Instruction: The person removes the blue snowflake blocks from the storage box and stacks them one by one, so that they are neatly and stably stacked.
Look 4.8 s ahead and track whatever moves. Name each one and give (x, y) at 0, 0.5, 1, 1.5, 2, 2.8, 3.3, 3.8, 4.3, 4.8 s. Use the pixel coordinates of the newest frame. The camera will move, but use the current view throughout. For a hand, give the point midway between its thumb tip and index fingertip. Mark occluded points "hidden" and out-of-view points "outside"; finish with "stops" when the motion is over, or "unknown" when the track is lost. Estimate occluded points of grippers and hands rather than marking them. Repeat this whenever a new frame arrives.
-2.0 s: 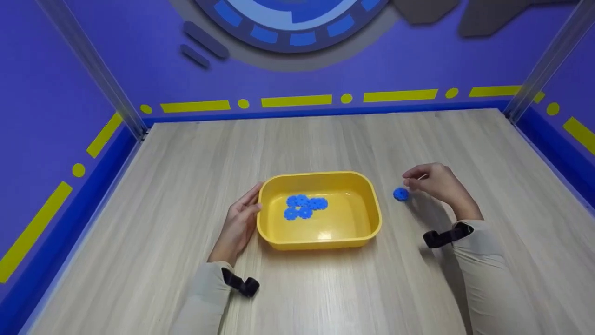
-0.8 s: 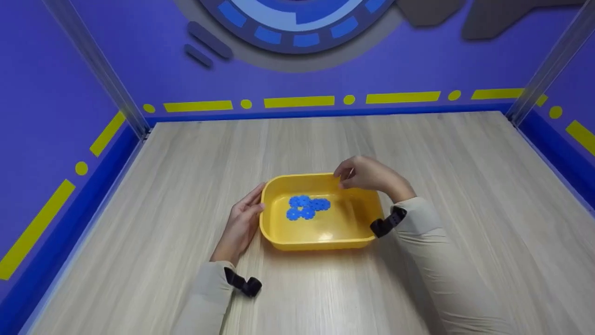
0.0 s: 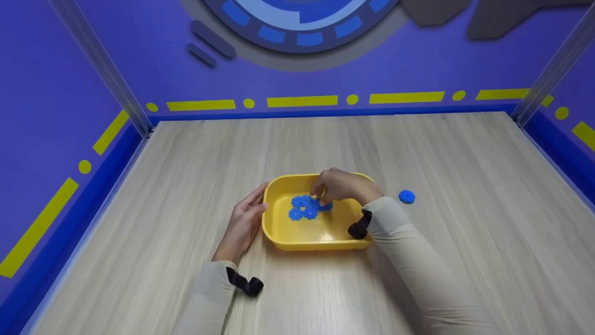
blue snowflake block: (318, 206) (318, 208) (320, 212) (321, 208) (328, 200) (355, 187) (373, 183) (389, 187) (402, 190) (407, 192)
right hand: (320, 204) (322, 211) (321, 211) (322, 206) (331, 199) (358, 186) (379, 182) (395, 185) (408, 188) (414, 190)

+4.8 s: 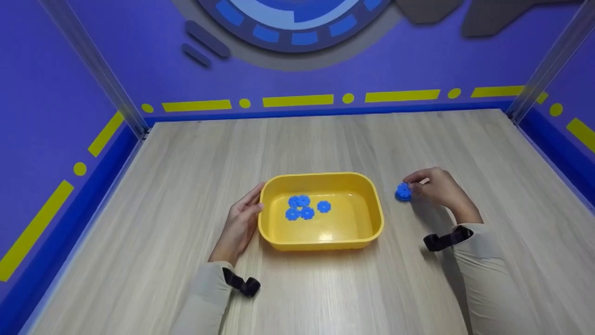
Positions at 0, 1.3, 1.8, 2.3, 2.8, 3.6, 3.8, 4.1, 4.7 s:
right hand: (410, 188) (410, 188) (403, 178) (381, 171) (351, 178) (327, 205) (326, 208) (325, 211) (327, 216)

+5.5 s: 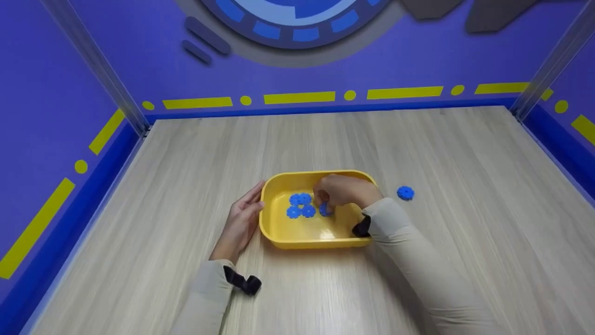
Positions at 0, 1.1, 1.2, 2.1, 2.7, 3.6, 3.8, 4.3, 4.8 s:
blue snowflake block: (325, 210) (330, 193) (333, 191) (372, 179) (395, 183) (407, 188) stops
right hand: (327, 211) (334, 191) (337, 189) (379, 179) (402, 183) (414, 187) (415, 187) (414, 188) (409, 184)

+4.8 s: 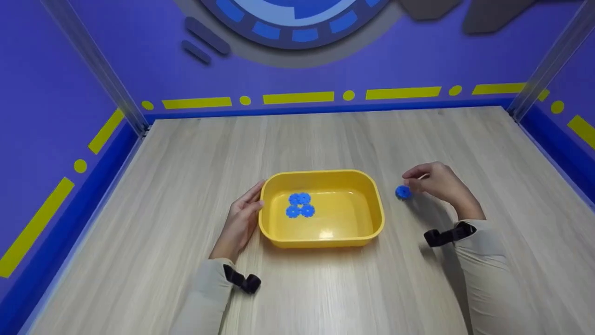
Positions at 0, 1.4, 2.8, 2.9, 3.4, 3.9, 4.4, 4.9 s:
blue snowflake block: (304, 198) (304, 198) (312, 210) (313, 210) (318, 208) (328, 198) (341, 183) (369, 175)
right hand: (407, 183) (325, 192) (317, 212) (318, 211) (322, 205) (329, 196) (344, 182) (374, 175)

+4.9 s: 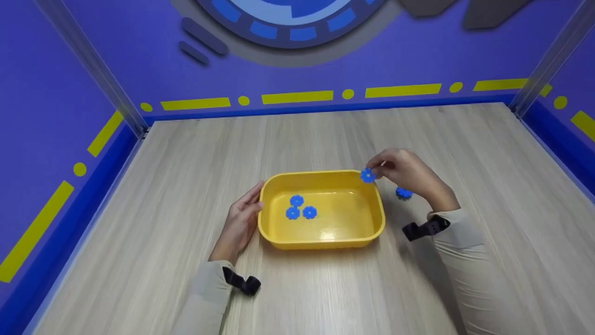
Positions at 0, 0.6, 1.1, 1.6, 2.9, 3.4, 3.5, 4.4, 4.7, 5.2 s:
blue snowflake block: (368, 175) (392, 180) (402, 187) stops
right hand: (374, 174) (399, 179) (409, 185) (410, 188) (414, 188) (409, 181) (406, 178) (347, 176) (327, 189) (313, 210)

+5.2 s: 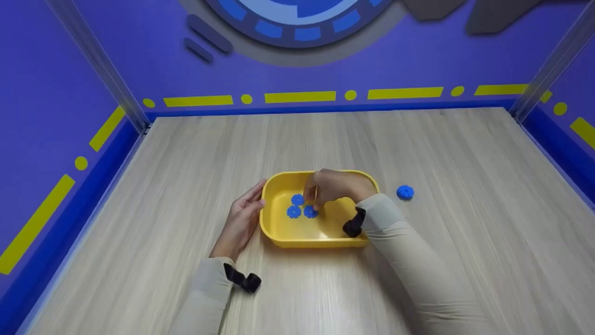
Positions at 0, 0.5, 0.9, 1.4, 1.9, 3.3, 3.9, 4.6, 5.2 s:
blue snowflake block: (311, 211) (309, 211) (312, 210) (318, 208) (323, 200) (372, 180) (397, 185) (407, 187) (406, 190)
right hand: (314, 209) (313, 217) (317, 214) (322, 207) (326, 200) (378, 181) (403, 185) (414, 187) (415, 188)

